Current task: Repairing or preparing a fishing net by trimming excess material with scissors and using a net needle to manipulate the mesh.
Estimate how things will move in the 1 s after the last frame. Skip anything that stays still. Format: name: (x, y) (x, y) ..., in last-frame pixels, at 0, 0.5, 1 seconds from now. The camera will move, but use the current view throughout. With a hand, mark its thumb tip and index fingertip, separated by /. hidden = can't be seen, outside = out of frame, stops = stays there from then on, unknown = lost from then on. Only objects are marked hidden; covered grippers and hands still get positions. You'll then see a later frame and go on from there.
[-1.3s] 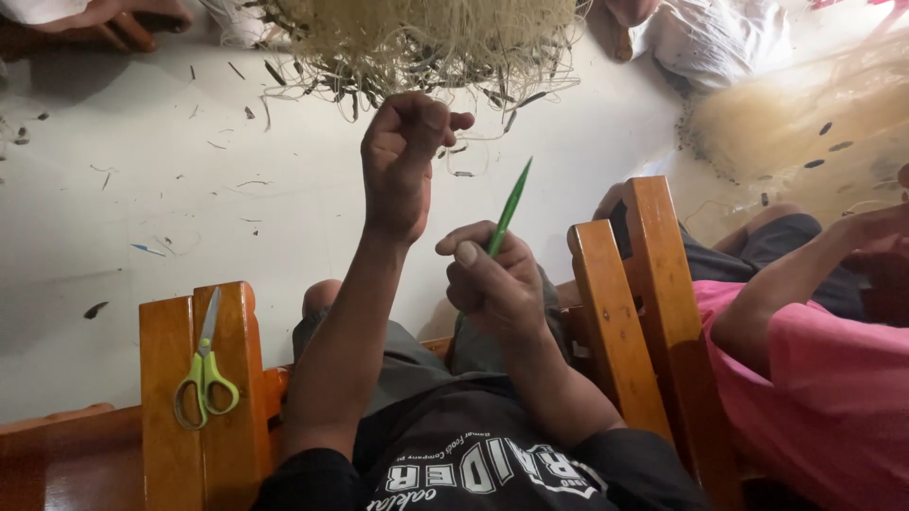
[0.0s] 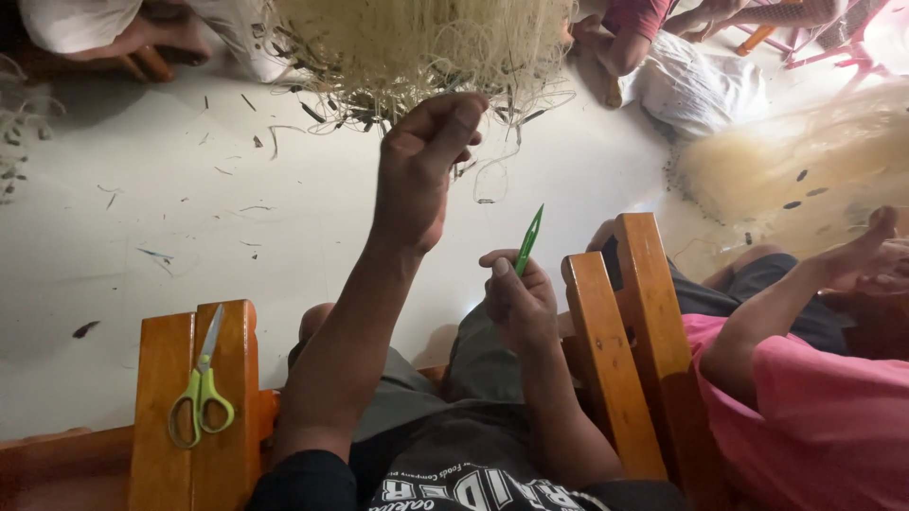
green net needle: (528, 243) (506, 245) (477, 284)
left hand: (470, 109)/(479, 102) (374, 148)/(378, 137) (428, 203)/(390, 184)
right hand: (501, 264)/(482, 261) (482, 269)/(464, 263) (450, 302)/(433, 288)

